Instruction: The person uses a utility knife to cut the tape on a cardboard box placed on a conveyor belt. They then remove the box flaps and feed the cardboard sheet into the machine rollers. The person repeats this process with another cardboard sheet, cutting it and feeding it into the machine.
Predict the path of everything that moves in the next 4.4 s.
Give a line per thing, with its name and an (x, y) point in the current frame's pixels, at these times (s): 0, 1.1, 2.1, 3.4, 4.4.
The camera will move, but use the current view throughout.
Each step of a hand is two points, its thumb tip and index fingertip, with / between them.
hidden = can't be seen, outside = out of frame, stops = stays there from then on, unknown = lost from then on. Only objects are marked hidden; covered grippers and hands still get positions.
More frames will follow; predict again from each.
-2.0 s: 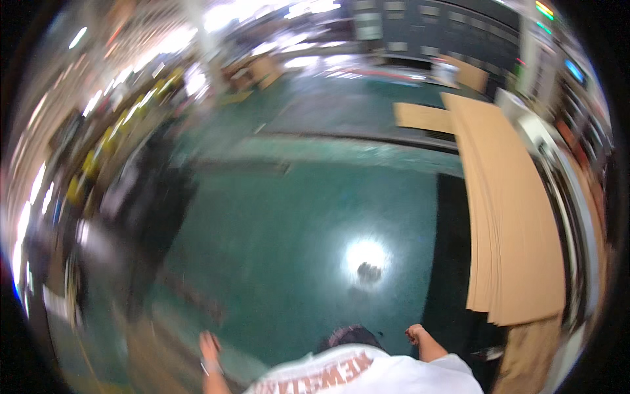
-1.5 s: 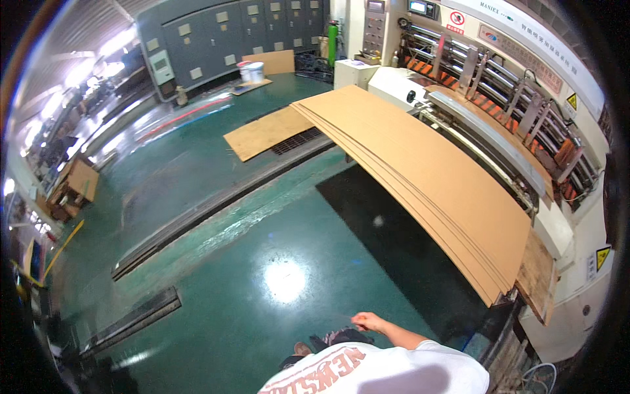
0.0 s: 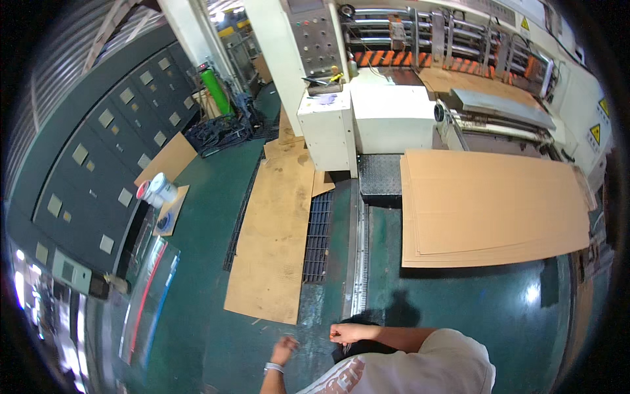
printed slotted cardboard sheet: (477, 86) (477, 86) (477, 86) (477, 86) (464, 99)
small orange earplugs: hidden (271, 193) (321, 93) hidden hidden
left hand: (291, 342)/(293, 343) (227, 238)/(229, 239) (306, 95)/(307, 96) (409, 91)/(410, 96) (433, 89)/(433, 94)
right hand: (330, 338)/(335, 336) (269, 190)/(270, 189) (330, 121)/(336, 120) (428, 116)/(428, 118) (443, 91)/(443, 95)

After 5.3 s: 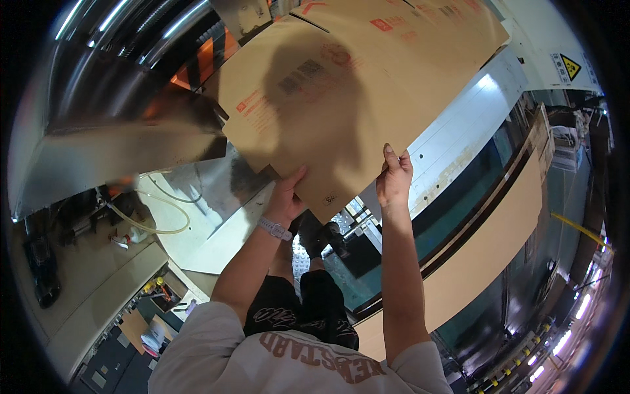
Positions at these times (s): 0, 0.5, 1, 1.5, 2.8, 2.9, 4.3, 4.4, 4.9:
printed slotted cardboard sheet: (354, 91) (378, 154) (391, 210) (386, 216) (446, 207) (444, 209) (468, 219) (479, 220) (512, 207)
plain brown cardboard sheet: hidden (257, 91) (257, 91) (257, 91) (340, 91) (338, 91) (403, 121) (416, 138) (429, 154)
left hand: (301, 168)/(309, 161) (307, 274)/(314, 274) (241, 213)/(255, 209) (244, 216)/(258, 212) (272, 177)/(279, 179) (272, 176)/(279, 177) (337, 255)/(339, 246) (343, 282)/(344, 276) (294, 247)/(294, 236)
right hand: (389, 148)/(391, 142) (445, 231)/(446, 241) (432, 276)/(431, 278) (432, 276)/(431, 283) (434, 331)/(429, 340) (433, 333)/(428, 341) (402, 294)/(403, 302) (400, 289)/(400, 298) (390, 280)/(392, 280)

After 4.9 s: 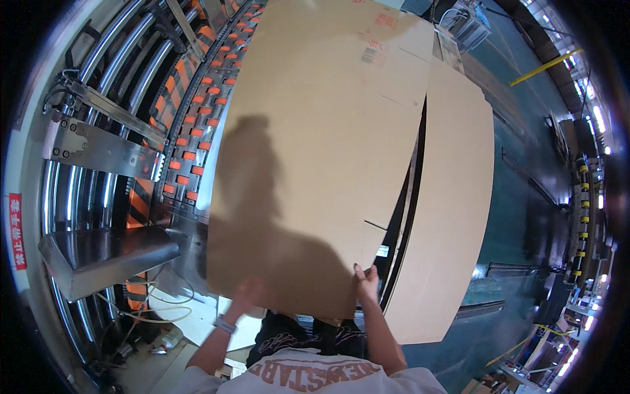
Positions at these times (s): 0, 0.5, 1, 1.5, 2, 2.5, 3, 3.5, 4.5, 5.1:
printed slotted cardboard sheet: (396, 123) (404, 114) (410, 78) hidden hidden hidden hidden hidden hidden hidden
plain brown cardboard sheet: (305, 153) (324, 158) (268, 150) (231, 120) (287, 144) (281, 147) (276, 139) (235, 132) (213, 135) (201, 150)
left hand: (260, 288)/(258, 281) (236, 260)/(238, 255) (142, 284)/(137, 254) outside/(148, 393) (222, 369)/(207, 362) (244, 349)/(235, 341) (258, 315)/(246, 307) (206, 283)/(208, 277) (187, 238)/(193, 230) (205, 239)/(207, 234)
right hand: (356, 266)/(361, 265) (397, 259)/(400, 269) (339, 239)/(329, 241) (289, 219)/(275, 216) (297, 233)/(285, 235) (296, 235)/(284, 240) (304, 230)/(290, 233) (320, 235)/(304, 237) (279, 208)/(274, 215) (263, 242)/(265, 236)

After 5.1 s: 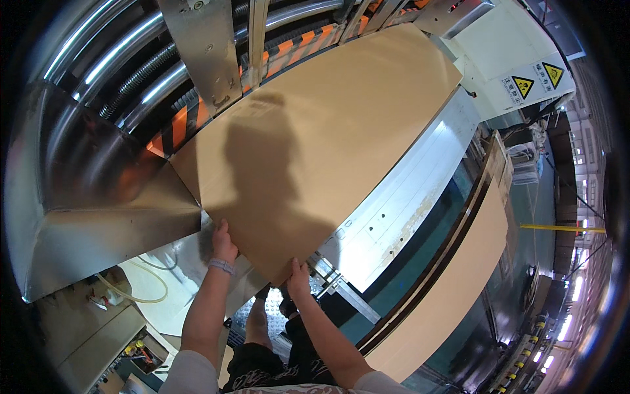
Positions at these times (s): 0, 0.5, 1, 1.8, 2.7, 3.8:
plain brown cardboard sheet: (310, 138) (310, 139) (312, 142) (309, 143) (324, 147) (339, 163)
left hand: (225, 219)/(228, 215) (217, 222)/(221, 218) (211, 220)/(217, 217) (212, 224)/(216, 219) (205, 222)/(214, 216) (241, 259)/(241, 247)
right hand: (292, 263)/(293, 256) (298, 257)/(296, 252) (294, 264)/(293, 258) (329, 252)/(314, 243) (342, 235)/(334, 233) (361, 262)/(358, 256)

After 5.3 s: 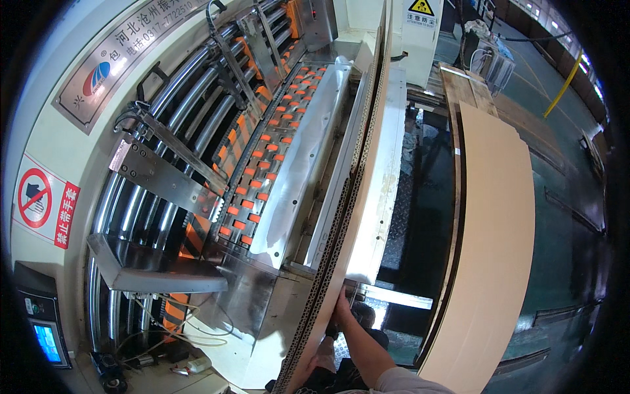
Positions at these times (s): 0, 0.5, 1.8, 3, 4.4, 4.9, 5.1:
plain brown cardboard sheet: (352, 197) (296, 212) (279, 199) (274, 199) (276, 197) (280, 196) (282, 200)
left hand: (317, 358)/(311, 350) (282, 363)/(277, 352) (241, 282)/(249, 276) (241, 284)/(244, 281) (239, 285)/(244, 281) (235, 285)/(242, 280) (234, 285)/(241, 279)
right hand: (343, 286)/(327, 289) (344, 265)/(328, 262) (348, 205)/(346, 210) (333, 206)/(327, 207) (332, 208)/(327, 206) (331, 207)/(326, 204) (332, 225)/(324, 223)

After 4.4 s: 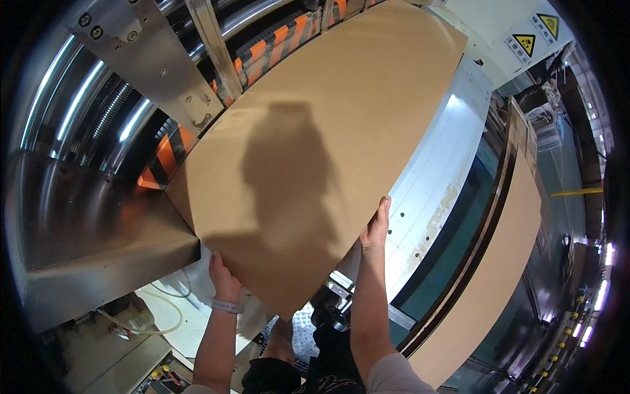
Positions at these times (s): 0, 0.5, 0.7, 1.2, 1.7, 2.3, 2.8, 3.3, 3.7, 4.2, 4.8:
plain brown cardboard sheet: (315, 148) (319, 147) (317, 152) (315, 148) (311, 154) (309, 151) (309, 147) (308, 149) (307, 147) (307, 151) (298, 157)
left hand: (215, 250)/(222, 244) (209, 248)/(219, 241) (206, 247)/(217, 239) (210, 249)/(223, 240) (205, 245)/(214, 238) (210, 245)/(216, 237) (213, 243)/(220, 238) (214, 242)/(222, 238) (222, 240)/(224, 240) (222, 242)/(228, 242) (227, 239)/(231, 240)
right hand: (388, 200)/(380, 192) (385, 197)/(377, 187) (372, 216)/(359, 206) (322, 268)/(320, 261) (317, 262)/(314, 256) (315, 264)/(312, 257) (319, 261)/(316, 255) (324, 264)/(315, 258) (325, 265)/(313, 260) (322, 268)/(312, 263) (307, 271)/(309, 267)

